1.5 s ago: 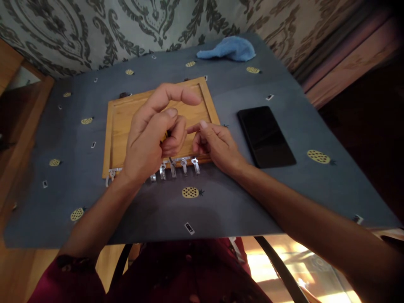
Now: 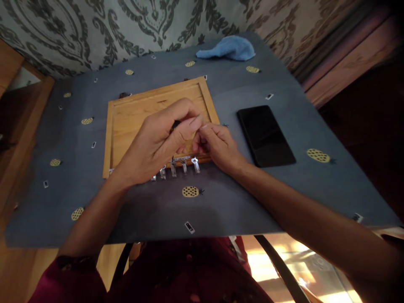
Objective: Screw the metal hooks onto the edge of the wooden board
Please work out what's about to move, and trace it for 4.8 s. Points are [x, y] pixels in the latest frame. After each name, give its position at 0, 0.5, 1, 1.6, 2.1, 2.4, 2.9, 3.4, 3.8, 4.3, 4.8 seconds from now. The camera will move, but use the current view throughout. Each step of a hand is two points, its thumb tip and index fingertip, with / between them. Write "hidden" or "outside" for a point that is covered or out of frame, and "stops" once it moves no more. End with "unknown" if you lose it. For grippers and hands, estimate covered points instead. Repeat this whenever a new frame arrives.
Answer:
yellow and black screwdriver: [175, 126] [177, 131] [168, 133] [171, 137] [166, 129] [168, 129] [171, 131] [162, 146] [166, 144] [168, 144] [161, 136]
left hand: [203, 113]/[205, 136] [200, 124]/[204, 143] [187, 133]/[211, 121] [191, 141]/[215, 123] [181, 127]/[205, 106] [185, 128]/[207, 107] [187, 127]/[210, 117] [176, 154]/[185, 148] [181, 150]/[178, 149] [183, 148]/[179, 148] [171, 137]/[178, 130]
right hand: [202, 117]/[194, 144] [198, 118]/[196, 144] [199, 118]/[188, 137] [198, 118]/[187, 139] [199, 119]/[187, 137] [199, 119]/[187, 138] [199, 119]/[195, 146] [198, 120]/[188, 139] [197, 121]/[187, 138] stops

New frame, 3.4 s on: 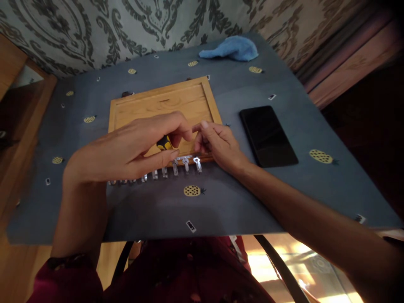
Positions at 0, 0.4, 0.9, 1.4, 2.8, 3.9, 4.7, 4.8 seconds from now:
yellow and black screwdriver: [165, 144] [170, 142] [172, 142] [165, 134] [172, 139] hidden hidden hidden
left hand: [180, 152]/[189, 146] [185, 148]/[182, 147] [187, 147]/[182, 146] [176, 135]/[181, 128] [184, 135]/[191, 128] [186, 122]/[199, 134] [192, 111]/[189, 128] [193, 113]/[191, 129]

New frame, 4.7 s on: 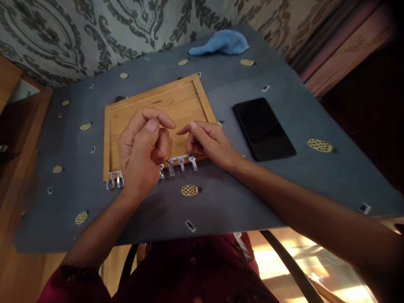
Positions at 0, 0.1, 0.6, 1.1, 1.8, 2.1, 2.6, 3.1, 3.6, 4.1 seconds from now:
yellow and black screwdriver: hidden hidden hidden [158, 153] [149, 149] [149, 150] [145, 148] [156, 150] [143, 144] [132, 139]
left hand: [171, 112]/[172, 129] [172, 114]/[173, 130] [173, 119]/[177, 131] [152, 127]/[169, 135] [159, 152]/[155, 134] [158, 155]/[154, 130] [163, 149]/[158, 143] [168, 100]/[161, 154] [183, 120]/[160, 160] [138, 96]/[133, 141]

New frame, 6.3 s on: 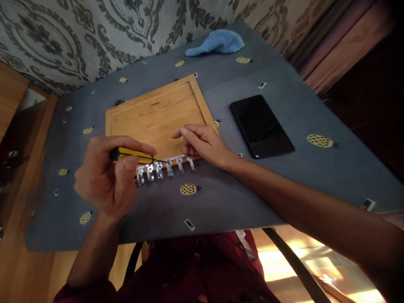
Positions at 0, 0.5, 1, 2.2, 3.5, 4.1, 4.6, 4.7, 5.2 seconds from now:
yellow and black screwdriver: [136, 156] [129, 150] [131, 150] [115, 165] [134, 158] [136, 149] [123, 139] [114, 142] [126, 148]
left hand: [131, 146]/[148, 143] [135, 145]/[144, 141] [139, 147]/[146, 142] [107, 161]/[122, 155] [129, 149]/[141, 146] [136, 143]/[148, 133] [128, 136]/[143, 137] [121, 138]/[135, 137] [132, 147]/[143, 144]

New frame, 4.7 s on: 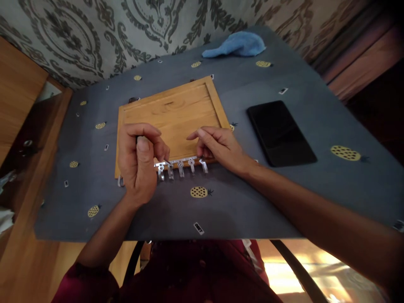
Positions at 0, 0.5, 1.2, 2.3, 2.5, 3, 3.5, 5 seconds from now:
yellow and black screwdriver: [140, 140] [149, 147] [149, 143] hidden hidden [156, 156] hidden hidden
left hand: [148, 136]/[160, 136] [157, 145]/[165, 144] [160, 136]/[165, 152] [168, 138]/[172, 152] [170, 130]/[178, 151] [170, 125]/[172, 134] [174, 135]/[182, 144] [167, 135]/[182, 150]

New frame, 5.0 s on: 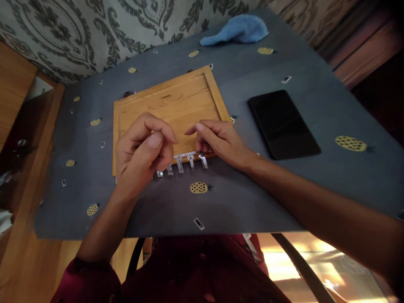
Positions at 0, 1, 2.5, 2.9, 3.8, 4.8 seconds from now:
left hand: [161, 128]/[178, 145] [153, 120]/[169, 143] [137, 120]/[151, 138] [139, 122]/[155, 138] [136, 118]/[150, 135] unknown

